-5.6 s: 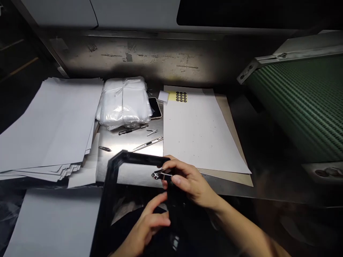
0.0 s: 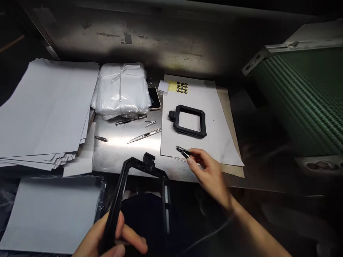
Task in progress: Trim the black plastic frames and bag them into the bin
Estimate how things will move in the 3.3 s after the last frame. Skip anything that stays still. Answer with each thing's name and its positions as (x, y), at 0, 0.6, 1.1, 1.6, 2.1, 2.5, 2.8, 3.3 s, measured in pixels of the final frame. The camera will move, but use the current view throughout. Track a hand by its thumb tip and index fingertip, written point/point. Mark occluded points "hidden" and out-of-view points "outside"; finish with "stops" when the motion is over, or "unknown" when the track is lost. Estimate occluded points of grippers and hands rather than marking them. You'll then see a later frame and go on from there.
black plastic frame: hidden (117, 184) (95, 184) (77, 183) (109, 204) (70, 243) (106, 245) hidden
metal nail clipper: (184, 152) (193, 151) stops
clear plastic bag: hidden hidden (118, 93) (120, 106) (113, 175) (92, 196) (91, 203) (118, 210)
right hand: (188, 162)/(187, 157) (132, 165)/(126, 163) (122, 101)/(123, 99) (117, 124)/(124, 131) (126, 160)/(133, 166) (113, 150)/(122, 157) (88, 184)/(102, 184) outside

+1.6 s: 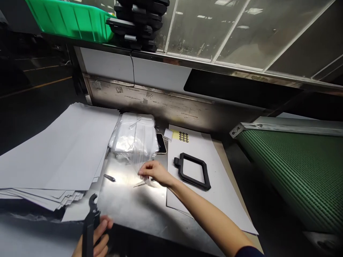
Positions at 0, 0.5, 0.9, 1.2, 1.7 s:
black plastic frame: (90, 232) outside outside outside hidden
clear plastic bag: (140, 153) (131, 227) (110, 252) outside outside
left hand: (106, 221)/(108, 219) (114, 236)/(106, 252) outside outside/(104, 245) outside/(93, 256)
right hand: (136, 170)/(139, 176) (148, 213)/(150, 220) (137, 199)/(140, 207) (117, 236)/(125, 238) outside

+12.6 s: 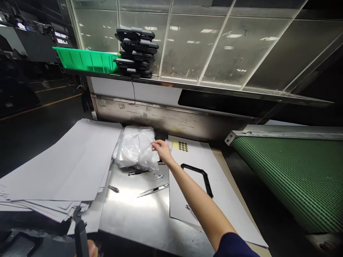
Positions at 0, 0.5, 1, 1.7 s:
black plastic frame: hidden (106, 255) outside outside
clear plastic bag: (145, 151) (131, 218) (120, 230) outside
right hand: (152, 141)/(151, 141) (135, 228)/(147, 227) (128, 211)/(135, 226) (121, 246)/outside

